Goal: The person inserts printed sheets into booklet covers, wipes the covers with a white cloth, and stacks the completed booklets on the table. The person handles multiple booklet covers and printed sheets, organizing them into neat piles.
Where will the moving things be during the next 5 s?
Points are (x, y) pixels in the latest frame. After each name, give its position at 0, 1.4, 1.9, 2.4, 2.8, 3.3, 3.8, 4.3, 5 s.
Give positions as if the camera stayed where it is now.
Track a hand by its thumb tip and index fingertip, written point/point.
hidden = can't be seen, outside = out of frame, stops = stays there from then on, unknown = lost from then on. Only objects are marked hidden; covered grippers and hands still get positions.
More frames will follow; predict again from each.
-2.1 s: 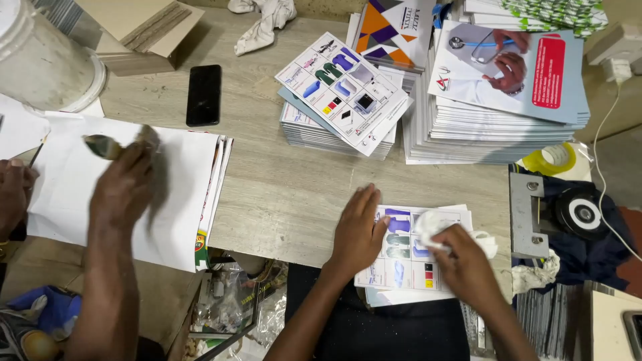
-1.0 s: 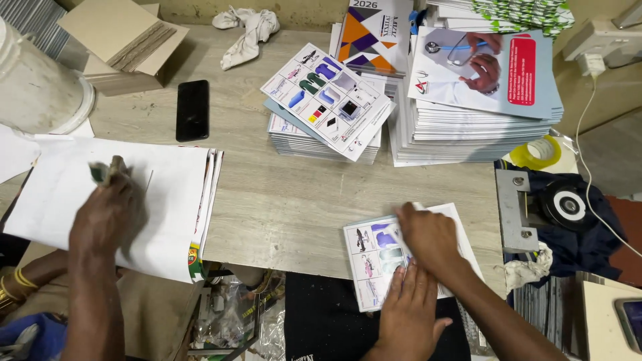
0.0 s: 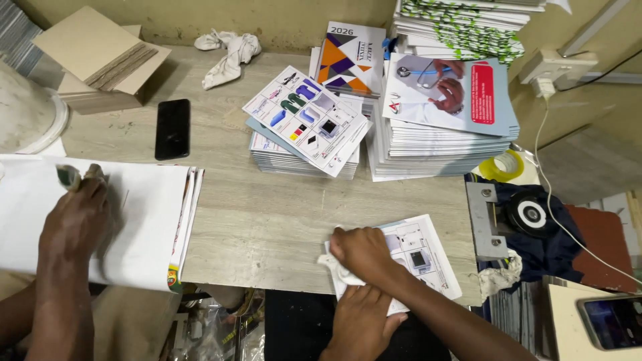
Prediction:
white wiping cloth: (337, 267) (408, 307) (404, 318) (366, 306) (394, 269) (425, 227) (454, 218) stops
blue AMSL booklet cover with printed lining: (396, 261) (397, 272) (394, 272) (399, 266) (387, 264) (406, 276) (400, 274) (399, 283) (307, 123)
printed product sheet: hidden hidden hidden outside outside outside outside outside (268, 241)
left hand: (405, 316)/(392, 296) (344, 229)/(356, 215) (361, 245)/(341, 219) (455, 320)/(449, 282) (19, 218)/(74, 211) (373, 257)/(360, 229) (339, 254)/(330, 246) (328, 251)/(331, 261) (254, 214)/(245, 196)
right hand: (339, 241)/(344, 251) (380, 238)/(387, 249) (405, 261)/(411, 277) (336, 242)/(339, 259) (360, 350)/(363, 360) (435, 220)/(440, 234) (469, 200)/(472, 209) (445, 245)/(444, 219) (342, 156)/(324, 146)

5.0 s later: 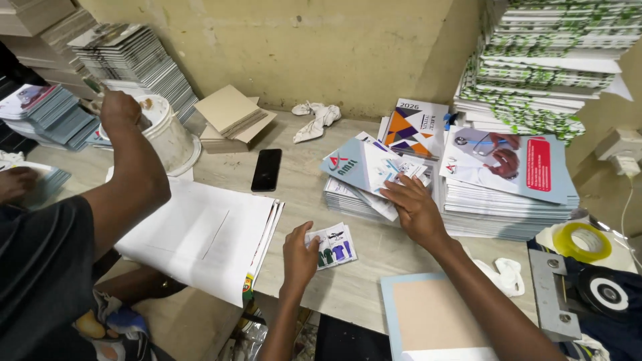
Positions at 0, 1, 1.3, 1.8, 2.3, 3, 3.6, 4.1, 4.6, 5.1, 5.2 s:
printed product sheet: (330, 247) (418, 309) (462, 333) (471, 318) (467, 299) (475, 304) (481, 310) (492, 326) (496, 337) (488, 349) (485, 351)
left hand: (316, 239)/(311, 224) (392, 285)/(391, 285) (405, 318)/(402, 319) (378, 289)/(381, 297) (387, 291)/(381, 283) (394, 294)/(379, 276) (402, 295)/(380, 276) (389, 301)/(382, 284) (391, 303)/(390, 290) (386, 307)/(392, 306) (386, 307)/(388, 325)
right hand: (395, 201)/(381, 191) (409, 301)/(403, 288) (446, 334)/(446, 334) (479, 281)/(483, 286) (480, 281)/(483, 285) (486, 288)/(487, 280) (490, 294)/(489, 283) (500, 301)/(498, 316) (515, 314)/(507, 318) (511, 322)/(509, 329) (510, 324)/(510, 332)

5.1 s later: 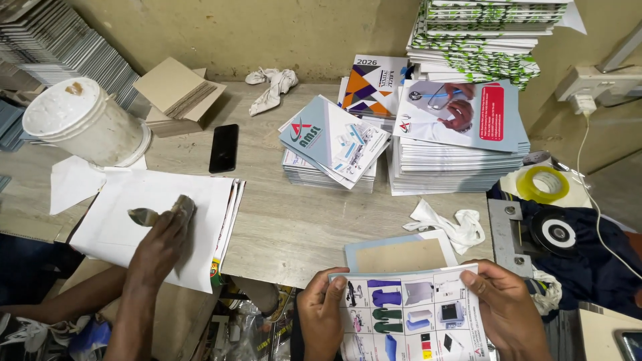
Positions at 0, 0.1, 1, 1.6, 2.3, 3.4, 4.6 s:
printed product sheet: (413, 318) (412, 319) (411, 327) (409, 328) (425, 334) (401, 268) (399, 272)
left hand: (341, 277)/(350, 274) (342, 276)/(347, 293) (338, 284)/(346, 304) (336, 290)/(349, 291) (365, 293)/(369, 307) (435, 282)/(424, 242) (353, 246)/(353, 232)
right hand: (466, 274)/(464, 281) (465, 275)/(466, 283) (473, 285)/(462, 285) (474, 283)/(458, 278) (480, 279)/(464, 275) (442, 291)/(470, 267) (423, 284)/(427, 265)

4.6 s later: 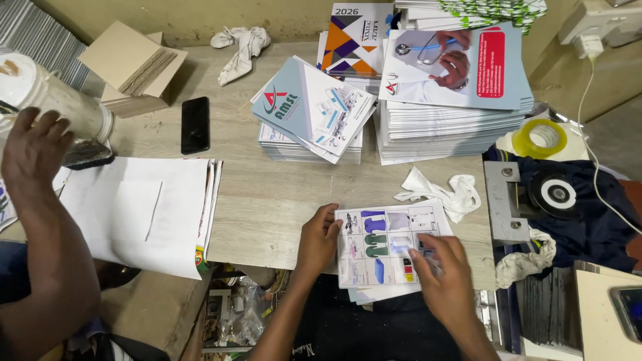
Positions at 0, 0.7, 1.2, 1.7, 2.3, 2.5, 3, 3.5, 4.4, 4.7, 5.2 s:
white wiping cloth: (441, 194) (441, 194) (441, 194) (441, 194) (417, 190) (381, 183) (412, 203) (369, 256) (379, 245) (438, 221) (361, 220)
printed product sheet: (389, 246) (388, 243) (389, 245) (389, 245) (390, 245) (383, 244) (387, 243) (391, 246) (385, 246) (404, 248) (403, 241)
left hand: (340, 221)/(340, 207) (338, 219)/(337, 222) (327, 238)/(337, 196) (344, 209)/(338, 193) (449, 287)/(412, 230) (437, 288)/(428, 253) (381, 243)/(370, 207) (346, 210)/(347, 218) (336, 203)/(341, 210) (406, 234)/(378, 207) (423, 290)/(423, 256)
right hand: (414, 257)/(418, 237) (390, 233)/(391, 226) (391, 234)/(392, 225) (425, 235)/(424, 230) (426, 203)/(427, 208) (380, 210)/(368, 201) (421, 223)/(431, 229) (388, 275)/(393, 287) (402, 262)/(404, 262) (448, 251)/(444, 236) (350, 236)/(362, 248)

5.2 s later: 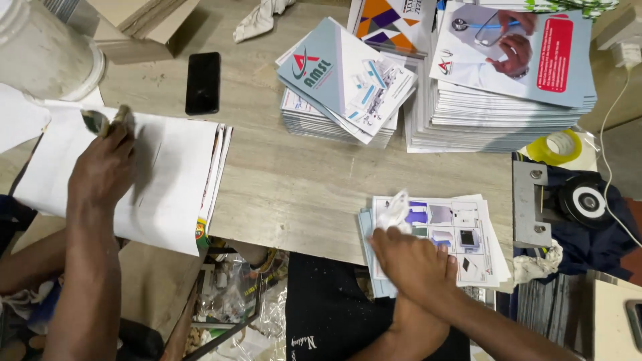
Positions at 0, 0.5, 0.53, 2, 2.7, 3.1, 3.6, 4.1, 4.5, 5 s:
white wiping cloth: (393, 213) (396, 190) (399, 183) (463, 176) (487, 232) (374, 255) (407, 229) (426, 173) (378, 185) (472, 169)
left hand: (448, 292)/(454, 257) (457, 302)/(452, 264) (458, 304)/(453, 266) (381, 201)/(381, 213) (378, 201)/(377, 211) (380, 201)/(375, 213) (380, 197)/(374, 213) (379, 199)/(375, 215) (366, 199)/(369, 206) (367, 208)/(364, 211)
right hand: (379, 229)/(390, 242) (387, 213)/(387, 225) (385, 204)/(390, 215) (431, 184)/(435, 198) (465, 248)/(466, 264) (364, 275)/(373, 289) (412, 249)/(416, 258) (448, 183)/(451, 198) (383, 186)/(392, 191) (491, 177)/(497, 173)

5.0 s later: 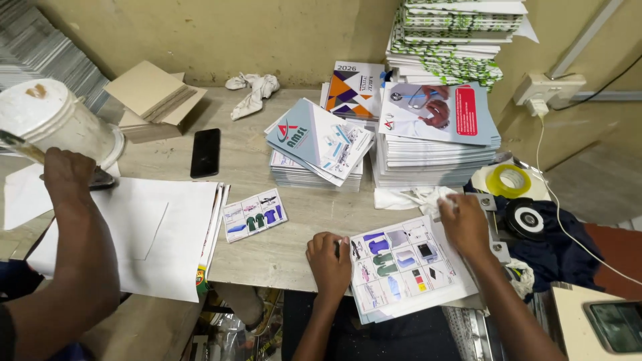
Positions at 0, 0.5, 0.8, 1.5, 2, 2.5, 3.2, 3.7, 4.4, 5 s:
printed product sheet: (398, 265) (360, 240) (320, 138) (317, 128) (324, 180) (340, 210) (308, 127) (310, 134) (316, 135) (316, 135)
blue booklet cover with cardboard inside: hidden (360, 240) (320, 138) (317, 128) (324, 180) (340, 208) (308, 127) (310, 134) (316, 135) (316, 135)
folded printed product sheet: (254, 215) (254, 215) (254, 215) (254, 215) (254, 215) (254, 215) (254, 215) (254, 215) (272, 228) (363, 287)
small bunch of finished booklet covers: hidden hidden hidden hidden (325, 159) (342, 200) (308, 134) (311, 140) (316, 143) (316, 143)
left hand: (344, 238)/(343, 241) (300, 205)/(306, 220) (276, 96)/(280, 100) (285, 119)/(278, 118) (283, 185)/(280, 176) (311, 213)/(305, 206) (280, 121)/(265, 120) (276, 130)/(260, 133) (267, 203)/(270, 208) (365, 263)/(364, 266)
right hand: (440, 201)/(447, 198) (398, 224)/(394, 211) (349, 150)/(360, 137) (335, 139)/(364, 120) (355, 188)/(366, 171) (365, 211)/(378, 208) (328, 129)/(357, 110) (333, 148)/(360, 134) (428, 266)/(425, 261) (374, 284)/(365, 271)

